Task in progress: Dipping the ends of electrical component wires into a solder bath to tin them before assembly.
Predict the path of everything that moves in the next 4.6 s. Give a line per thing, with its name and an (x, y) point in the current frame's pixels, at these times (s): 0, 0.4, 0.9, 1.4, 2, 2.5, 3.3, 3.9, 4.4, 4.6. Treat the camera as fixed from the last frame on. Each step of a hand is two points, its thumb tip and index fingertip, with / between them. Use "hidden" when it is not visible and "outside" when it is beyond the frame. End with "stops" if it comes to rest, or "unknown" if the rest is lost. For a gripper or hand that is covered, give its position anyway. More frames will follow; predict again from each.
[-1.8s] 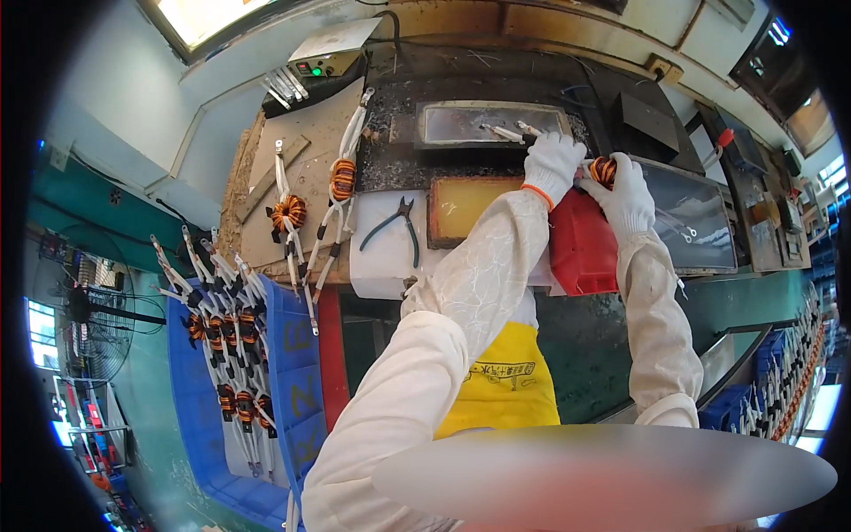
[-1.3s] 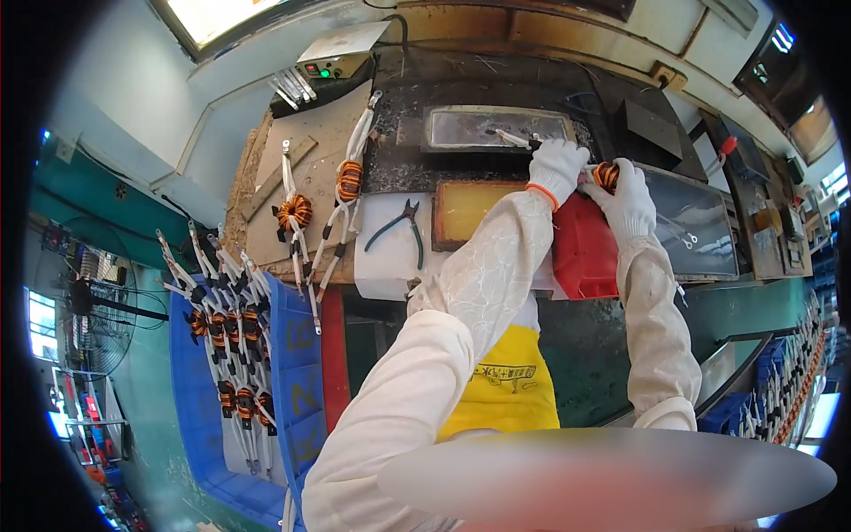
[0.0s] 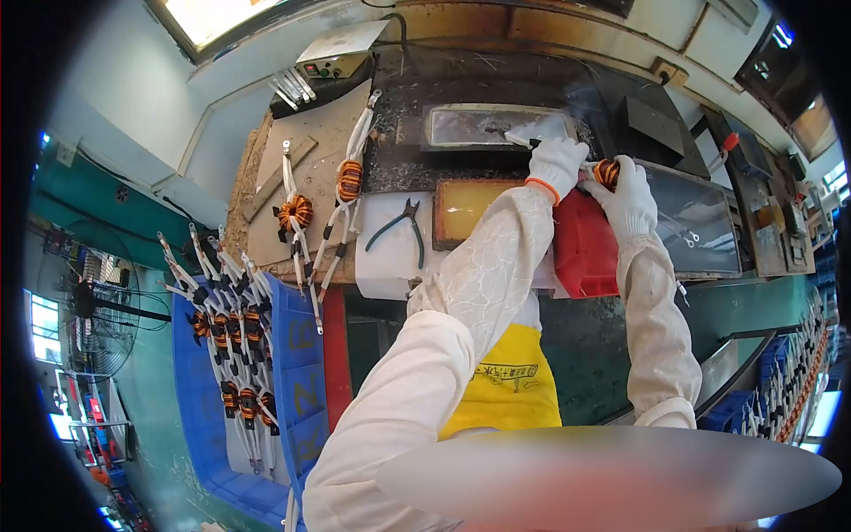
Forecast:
copper toroidal coil with white leads: (606, 173) (605, 173) (606, 174) (606, 174) (616, 195) (646, 225) (646, 246) (644, 240) (643, 240) (649, 249)
left hand: (577, 171)/(576, 156) (576, 169)/(577, 156) (576, 165)/(576, 157) (578, 171)/(576, 157) (589, 179)/(591, 173) (627, 186)/(624, 181) unknown
right hand: (590, 183)/(617, 162) (590, 182)/(617, 162) (590, 184)/(617, 163) (589, 184)/(617, 166) (598, 205)/(631, 183) (623, 223)/(656, 212) (629, 246)/(660, 237) (630, 237)/(659, 233) (631, 237)/(661, 236) (633, 245)/(664, 244)

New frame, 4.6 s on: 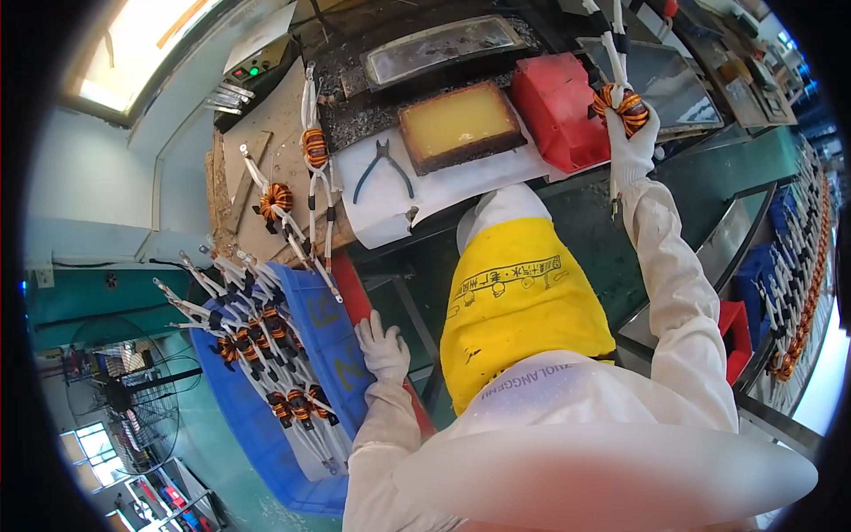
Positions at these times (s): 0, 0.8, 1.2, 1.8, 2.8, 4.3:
copper toroidal coil with white leads: (621, 109) (631, 107) (635, 104) stops
right hand: (605, 110)/(634, 101) (617, 107)/(647, 104) (621, 108)/(650, 103) (620, 105)/(646, 103) (622, 105)/(652, 100) (625, 105)/(654, 98)

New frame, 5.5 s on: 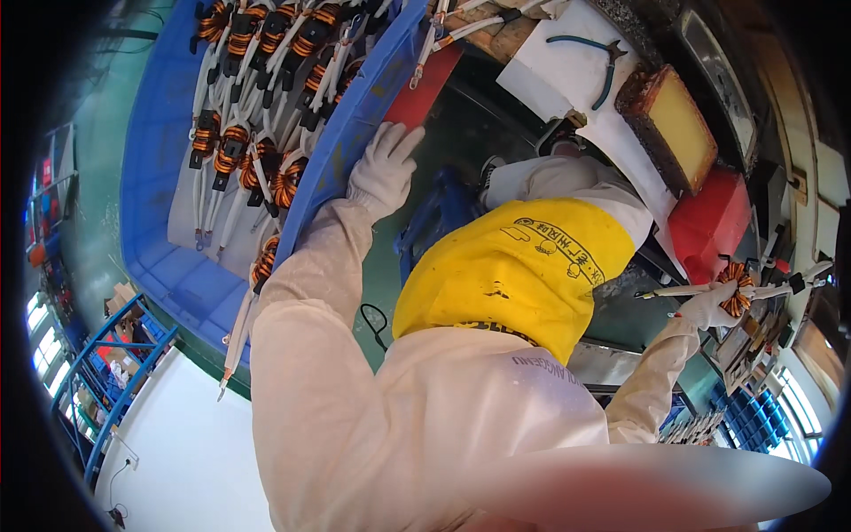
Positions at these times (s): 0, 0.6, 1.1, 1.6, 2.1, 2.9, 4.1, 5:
copper toroidal coil with white leads: (734, 289) (734, 289) (733, 288) (734, 288) (734, 288) (734, 289) (734, 290) (720, 272)

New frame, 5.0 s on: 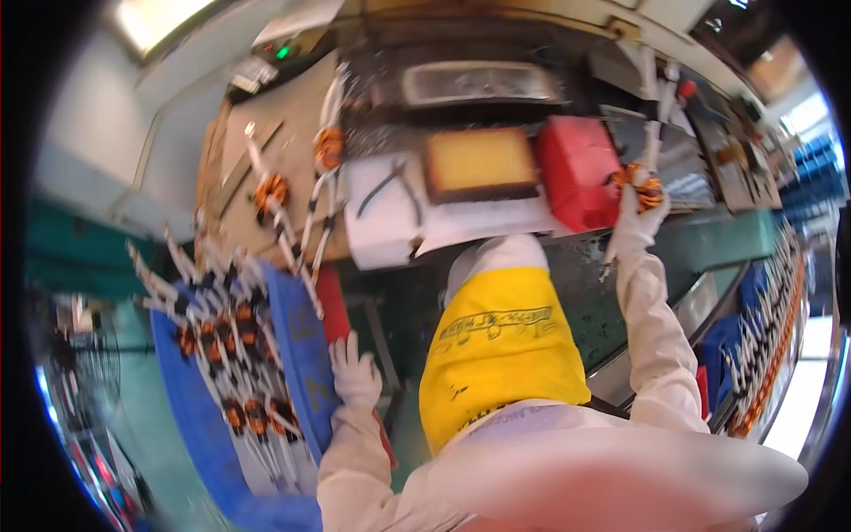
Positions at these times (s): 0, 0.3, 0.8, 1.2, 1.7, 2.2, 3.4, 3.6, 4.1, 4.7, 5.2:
copper toroidal coil with white leads: (638, 189) (641, 191) (643, 188) (707, 249) (742, 388) (730, 442) (723, 453) (724, 453) (726, 453) (728, 450) (730, 446)
left hand: (372, 366)/(370, 360) (372, 359)/(370, 353) (370, 357)/(369, 352) (364, 350)/(363, 347) stops
right hand: (635, 189)/(665, 189) (629, 189)/(657, 188) (628, 187)/(651, 185) (695, 255)/(716, 242) (740, 393)/(753, 379) (730, 442)/(736, 436) (716, 433)/(725, 426) (715, 431)/(723, 424) (726, 416)/(730, 418) (721, 421)/(735, 418) (723, 433)/(741, 418)

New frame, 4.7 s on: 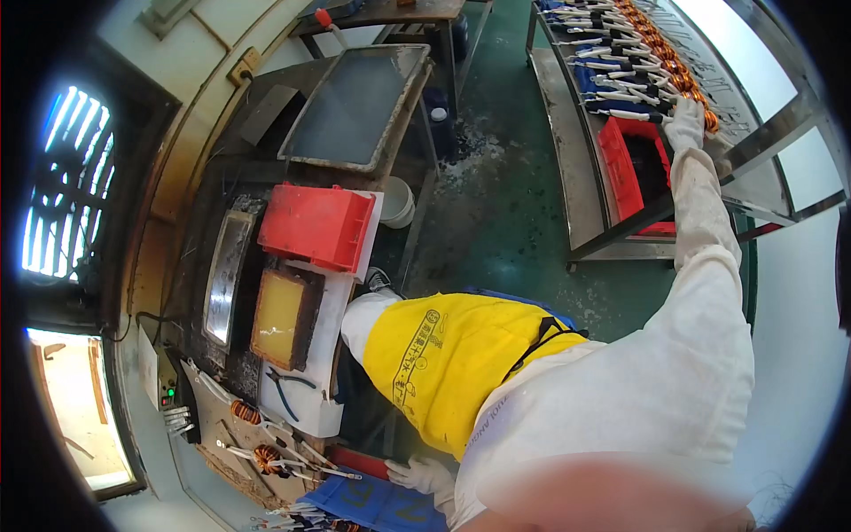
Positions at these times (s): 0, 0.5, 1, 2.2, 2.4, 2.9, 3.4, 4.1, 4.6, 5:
copper toroidal coil with white leads: (245, 412) (245, 412) (245, 412) (245, 412) (245, 412) (245, 412) (248, 408) (230, 431) (242, 321) (298, 209)
left hand: (416, 461)/(417, 460) (416, 460)/(418, 459) (417, 461)/(418, 460) (425, 451)/(418, 451) (397, 450)/(392, 449) (292, 419)/(280, 421) (258, 400)/(249, 419) (230, 425)/(231, 429) (255, 328)/(237, 324) (312, 222)/(290, 215)
right hand: (668, 118)/(672, 98) (682, 123)/(674, 92) (687, 133)/(690, 128) (405, 324)/(398, 331) (385, 394)/(385, 410) (386, 392)/(387, 412) (386, 395)/(388, 416) (384, 403)/(386, 420) stops

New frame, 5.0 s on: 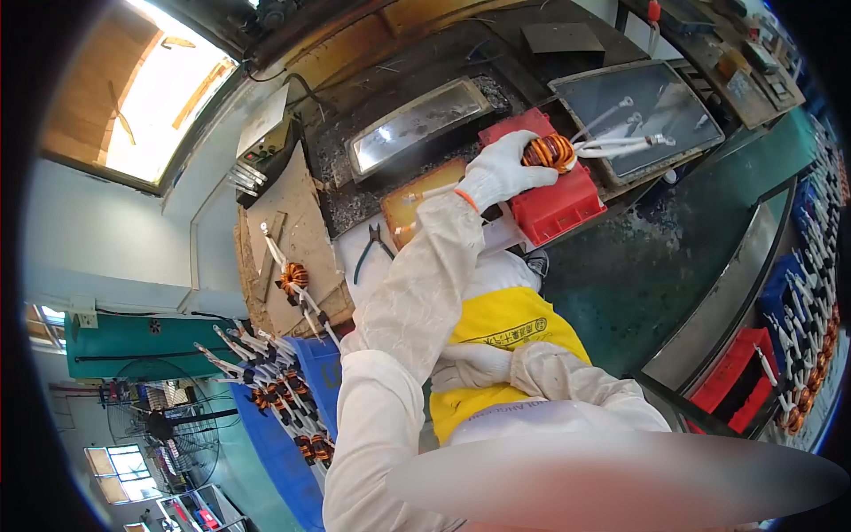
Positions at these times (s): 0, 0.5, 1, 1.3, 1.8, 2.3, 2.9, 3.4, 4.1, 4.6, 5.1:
copper toroidal coil with white leads: (549, 154) (553, 155) (539, 159) (540, 157) (542, 158) (541, 155) (530, 130) (524, 115) stops
left hand: (552, 179)/(532, 146) (549, 183)/(527, 133) (494, 176)/(489, 161) (499, 173)/(491, 162) (502, 175)/(494, 168) (500, 175)/(492, 165) (498, 136)/(493, 130) (503, 122)/(496, 115) (505, 125)/(497, 118) (500, 122)/(497, 118) (498, 122)/(495, 118)
right hand: (441, 351)/(426, 362) (549, 255)/(539, 260) (527, 146)/(535, 140) (530, 139)/(536, 136) (533, 136)/(538, 134) (535, 161)/(534, 132) (526, 152)/(527, 108) unknown

